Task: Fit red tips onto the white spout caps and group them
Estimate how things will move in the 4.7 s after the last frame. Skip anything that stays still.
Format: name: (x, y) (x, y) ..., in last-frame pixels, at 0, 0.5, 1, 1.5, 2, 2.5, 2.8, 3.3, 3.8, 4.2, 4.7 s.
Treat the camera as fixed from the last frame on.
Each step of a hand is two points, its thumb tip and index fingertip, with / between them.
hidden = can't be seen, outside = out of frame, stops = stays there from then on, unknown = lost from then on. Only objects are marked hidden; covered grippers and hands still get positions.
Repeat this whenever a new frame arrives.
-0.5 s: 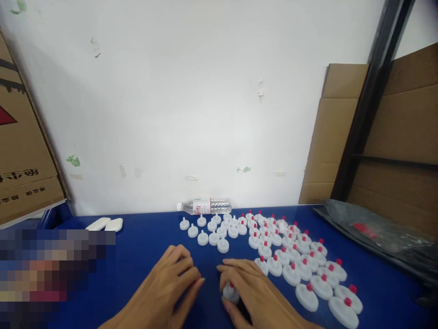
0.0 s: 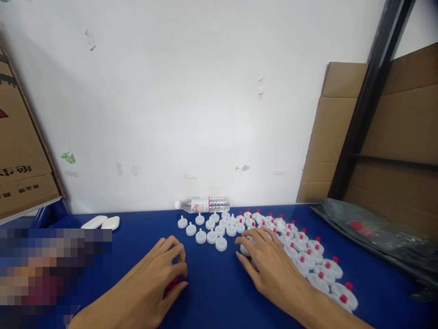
white spout cap: (231, 230) (231, 229) (232, 257) (224, 283) (222, 303) (228, 289) (228, 296) (225, 289) (237, 270) (238, 266) (240, 264)
small red tip: hidden hidden hidden hidden hidden (210, 294) (211, 294) (217, 285) (238, 264) (240, 257) (240, 257)
left hand: (183, 277)/(181, 290) (192, 275)/(195, 284) (194, 273)/(195, 282) (200, 277)/(209, 279) (209, 296)/(217, 298) (212, 299)/(214, 292) (211, 293)/(212, 300) (202, 275)/(209, 282) (181, 278)/(177, 289) (186, 281)/(180, 287) (187, 260)/(190, 262)
right hand: (242, 252)/(235, 248) (228, 255)/(222, 230) (237, 261)/(225, 252) (223, 293)/(213, 273) (212, 326)/(208, 266) (225, 309)/(213, 268) (223, 321)/(214, 280) (221, 294)/(217, 284) (234, 270)/(226, 267) (235, 254)/(230, 245) (226, 226)/(226, 224)

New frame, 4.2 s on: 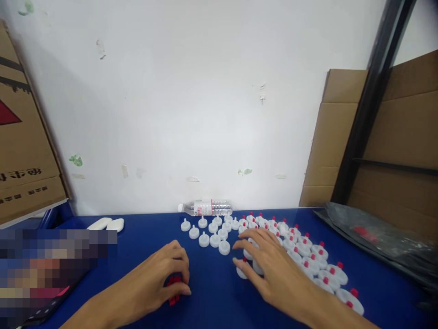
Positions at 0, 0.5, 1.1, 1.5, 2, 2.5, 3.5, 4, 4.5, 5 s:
white spout cap: (235, 224) (234, 224) (220, 279) (221, 289) (218, 301) (218, 306) (239, 265) hidden hidden hidden
white spout cap: (224, 248) (224, 248) (224, 248) (224, 248) (224, 248) (224, 248) (224, 248) (221, 255) (215, 273) (215, 288)
small red tip: hidden hidden (206, 274) (209, 281) (209, 293) hidden hidden hidden hidden hidden
left hand: (191, 283)/(185, 289) (192, 263)/(195, 265) (203, 274)/(210, 273) (207, 281)/(210, 283) (207, 285)/(203, 301) (205, 289)/(198, 307) (175, 298)/(176, 294) (175, 292)/(178, 298) (190, 273)/(201, 277) (196, 284)/(215, 289)
right hand: (239, 257)/(234, 248) (230, 229)/(229, 227) (223, 283)/(219, 291) (213, 302)/(222, 301) (216, 298)/(220, 309) (209, 303)/(215, 307) (225, 270)/(226, 263) (222, 288)/(215, 262) (215, 316)/(208, 281) (216, 301)/(206, 296)

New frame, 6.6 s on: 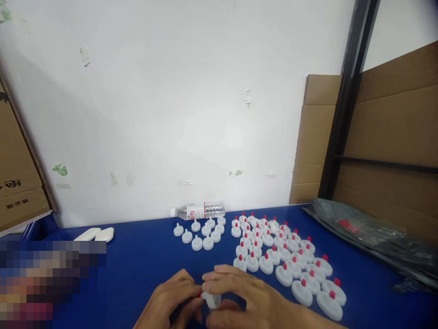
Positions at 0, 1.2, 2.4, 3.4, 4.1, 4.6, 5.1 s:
white spout cap: (211, 296) (242, 283) stops
white spout cap: (221, 221) (221, 221) (212, 284) (211, 299) stops
right hand: (220, 306)/(208, 318) (222, 228)/(222, 227) (209, 297)/(202, 296) (201, 310)/(203, 311) (204, 312)/(207, 317) outside outside

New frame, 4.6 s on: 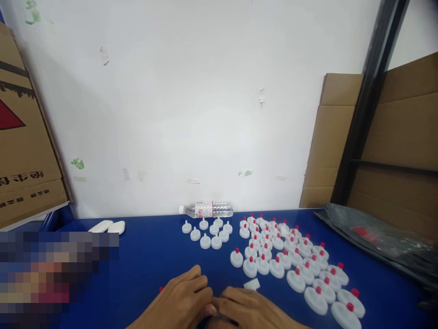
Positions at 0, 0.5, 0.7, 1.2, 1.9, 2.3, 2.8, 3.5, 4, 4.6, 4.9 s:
white spout cap: (252, 285) (252, 285) hidden hidden hidden (236, 299) stops
white spout cap: (221, 300) (220, 299) (220, 298) (216, 288) (217, 282) (216, 282) (216, 282) (216, 282) (216, 282) hidden hidden
white spout cap: (216, 242) (216, 242) (216, 242) (216, 242) (216, 242) (216, 242) (216, 242) (213, 242) (209, 261) (212, 284) (213, 297)
small red tip: (210, 295) (210, 295) (211, 294) (217, 275) (217, 273) (217, 273) (217, 273) (217, 273) hidden hidden hidden
small red tip: hidden hidden hidden hidden hidden hidden hidden (188, 250) (193, 259) stops
left hand: (203, 302)/(199, 324) (205, 304)/(201, 326) (200, 277)/(195, 300) (168, 267)/(152, 279) (159, 294)/(148, 294) (156, 289)/(148, 291) (177, 248)/(165, 266) (187, 253)/(192, 253) (192, 259)/(198, 261) (193, 261)/(200, 261) (194, 263)/(199, 264)
right hand: outside/(211, 328) outside (208, 327)/(203, 308) (221, 305)/(205, 285) (227, 292)/(212, 261) (231, 279)/(215, 263) (228, 249)/(221, 248) (214, 254)/(211, 255) (214, 271)/(211, 268) (206, 296)/(212, 291) (208, 314)/(205, 303)

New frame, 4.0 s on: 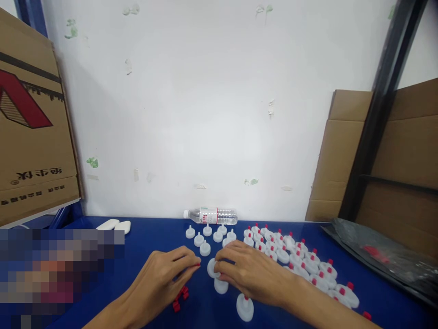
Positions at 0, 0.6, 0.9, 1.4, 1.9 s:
white spout cap: (214, 268) (215, 292) (217, 306) (218, 284) (215, 279)
small red tip: (198, 264) (201, 265) (201, 266) (208, 277) hidden
left hand: (197, 265)/(203, 267) (199, 266)/(205, 267) (199, 269)/(204, 270) (204, 279)/(210, 279) (199, 268)/(205, 275)
right hand: (218, 279)/(215, 275) (211, 304)/(216, 299) (212, 323)/(209, 311) (218, 302)/(205, 273) (216, 289)/(203, 275)

